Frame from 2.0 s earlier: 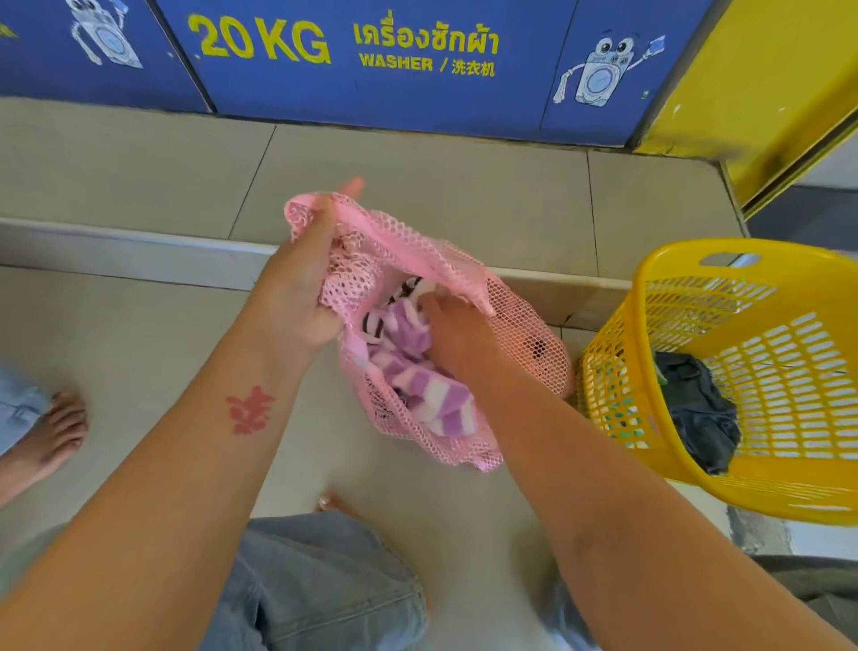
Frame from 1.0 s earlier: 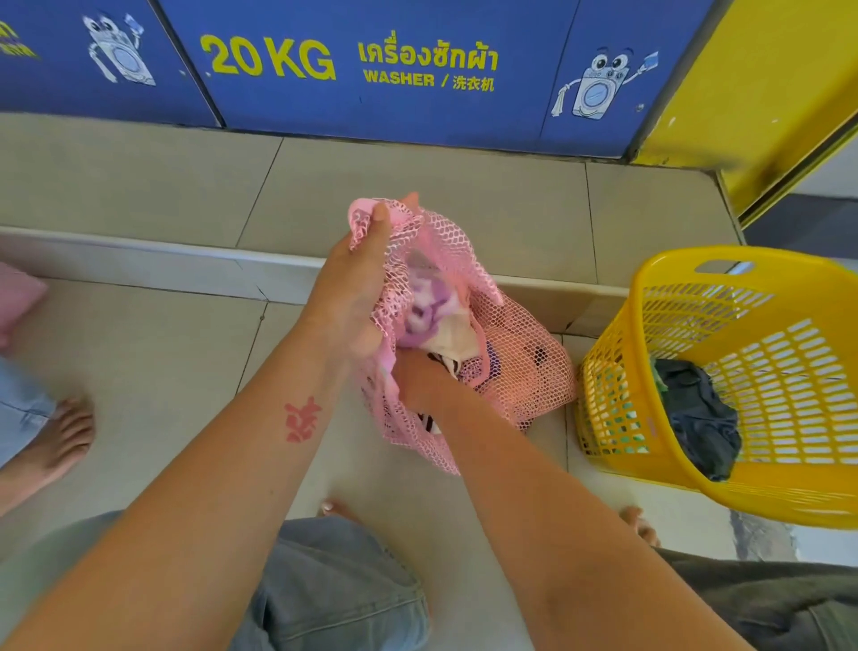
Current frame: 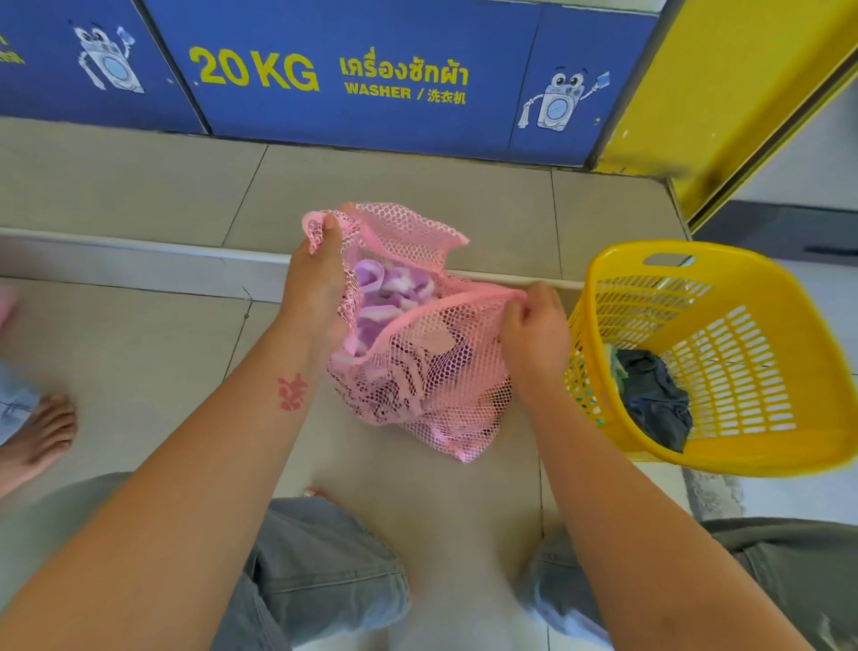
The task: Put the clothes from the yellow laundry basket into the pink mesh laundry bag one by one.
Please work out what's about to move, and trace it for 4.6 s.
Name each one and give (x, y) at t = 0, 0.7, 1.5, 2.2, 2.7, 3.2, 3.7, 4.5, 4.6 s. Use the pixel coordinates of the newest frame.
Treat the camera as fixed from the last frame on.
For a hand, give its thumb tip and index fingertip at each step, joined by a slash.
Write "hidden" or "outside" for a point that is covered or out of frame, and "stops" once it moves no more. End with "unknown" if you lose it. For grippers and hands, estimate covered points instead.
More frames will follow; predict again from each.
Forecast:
pink mesh laundry bag: (418, 336) (412, 349) (432, 350) (465, 349) (461, 340) (463, 344) (414, 359) (429, 305) (432, 322)
green and white striped towel: (615, 369) (615, 369) (615, 369) (615, 369) (600, 360) (630, 326) (442, 272) (428, 313) (430, 320)
left hand: (329, 212)/(348, 231) (326, 230)/(356, 246) (381, 209)/(397, 263) (388, 230)/(420, 260) (408, 233)/(426, 251) (395, 222)/(413, 251) (340, 202)/(380, 234) (335, 176)/(381, 203) (346, 185)/(387, 215)
right hand: (519, 302)/(518, 308) (403, 247)/(401, 240) (508, 224)/(519, 213) unknown

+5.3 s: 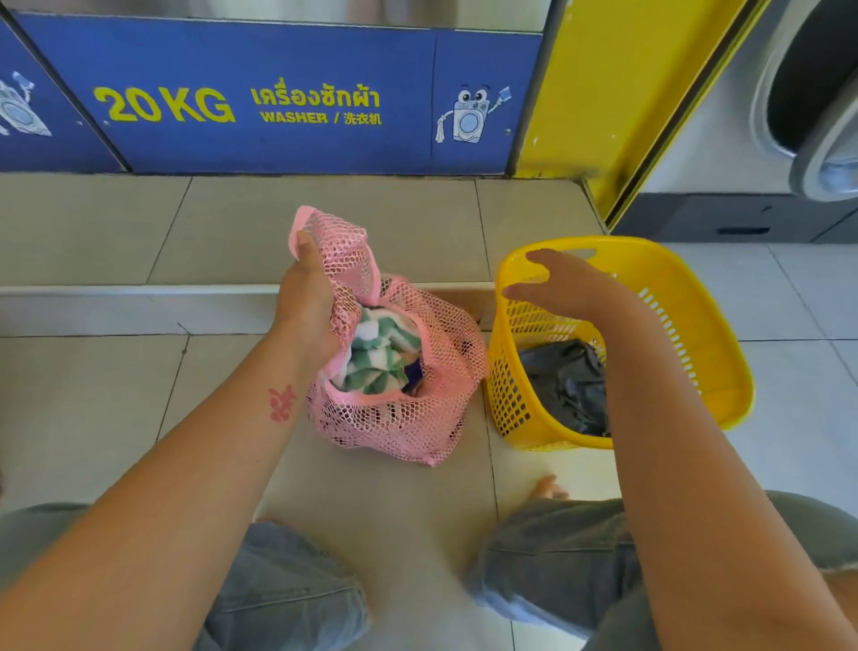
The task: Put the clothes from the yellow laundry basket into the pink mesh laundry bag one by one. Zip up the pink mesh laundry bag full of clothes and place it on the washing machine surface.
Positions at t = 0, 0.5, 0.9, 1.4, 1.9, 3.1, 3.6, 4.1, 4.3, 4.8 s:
pink mesh laundry bag: (391, 356) (408, 348) (407, 342) (406, 341) (388, 349) (333, 354) (352, 352) (366, 363) (369, 370) (375, 366)
dark gray garment: (568, 385) (568, 385) (568, 385) (544, 365) (546, 303) (269, 364) (269, 364) hidden hidden hidden
left hand: (305, 231)/(344, 256) (355, 241)/(355, 252) (367, 254)/(360, 269) (360, 249)/(353, 265) (302, 227)/(326, 254) (215, 227)/(256, 247) (267, 265)/(284, 261) (320, 290)/(321, 296) (362, 249)/(357, 229) (348, 250)/(360, 259)
right hand: (502, 288)/(527, 252) (530, 394)/(566, 334) (521, 409)/(545, 350) (550, 377)/(554, 349) (553, 285)/(560, 282) (341, 295)/(350, 285) (387, 238)/(385, 242) (406, 241)/(401, 245) (400, 245)/(394, 251) (390, 259)/(376, 257)

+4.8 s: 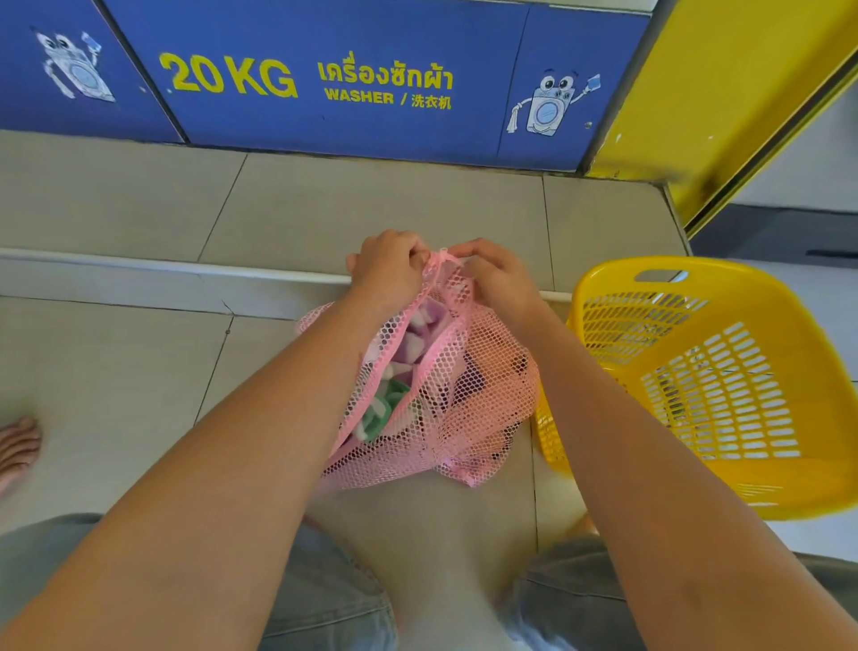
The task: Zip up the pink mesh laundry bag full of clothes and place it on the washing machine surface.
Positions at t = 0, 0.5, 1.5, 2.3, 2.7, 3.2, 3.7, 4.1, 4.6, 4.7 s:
pink mesh laundry bag: (432, 378) (427, 380) (428, 377) (426, 361) (417, 371) (412, 368) (409, 365) (416, 361) (398, 363) (399, 361)
left hand: (415, 249)/(426, 260) (405, 233)/(411, 245) (417, 236)/(418, 260) (367, 312)/(368, 322) (377, 306)/(379, 314) (345, 303)/(344, 313) (359, 298)/(359, 305) (287, 339)/(288, 335) (384, 306)/(357, 268) (394, 321)/(363, 271)
right hand: (461, 264)/(445, 260) (425, 252)/(427, 262) (437, 248)/(437, 253) (511, 231)/(506, 236) (427, 289)/(415, 238) (468, 270)/(464, 267) (391, 303)/(387, 290) (433, 297)/(427, 287) (430, 321)/(428, 302) (435, 339)/(455, 309)

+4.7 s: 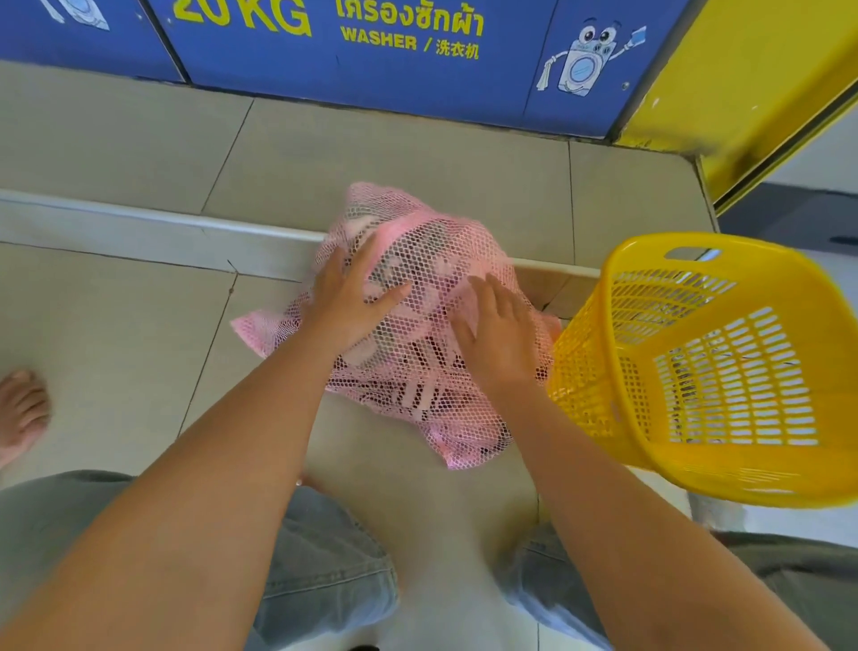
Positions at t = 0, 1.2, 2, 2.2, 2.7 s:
pink mesh laundry bag: (413, 329) (408, 339) (438, 87) (441, 113) (444, 114)
left hand: (411, 286)/(379, 231) (371, 301)/(350, 284) (401, 67)/(372, 42) (399, 101)/(370, 64) (442, 131)/(422, 88)
right hand: (453, 308)/(474, 277) (460, 325)/(482, 305) (505, 92)/(540, 55) (495, 135)/(539, 97) (466, 149)/(497, 106)

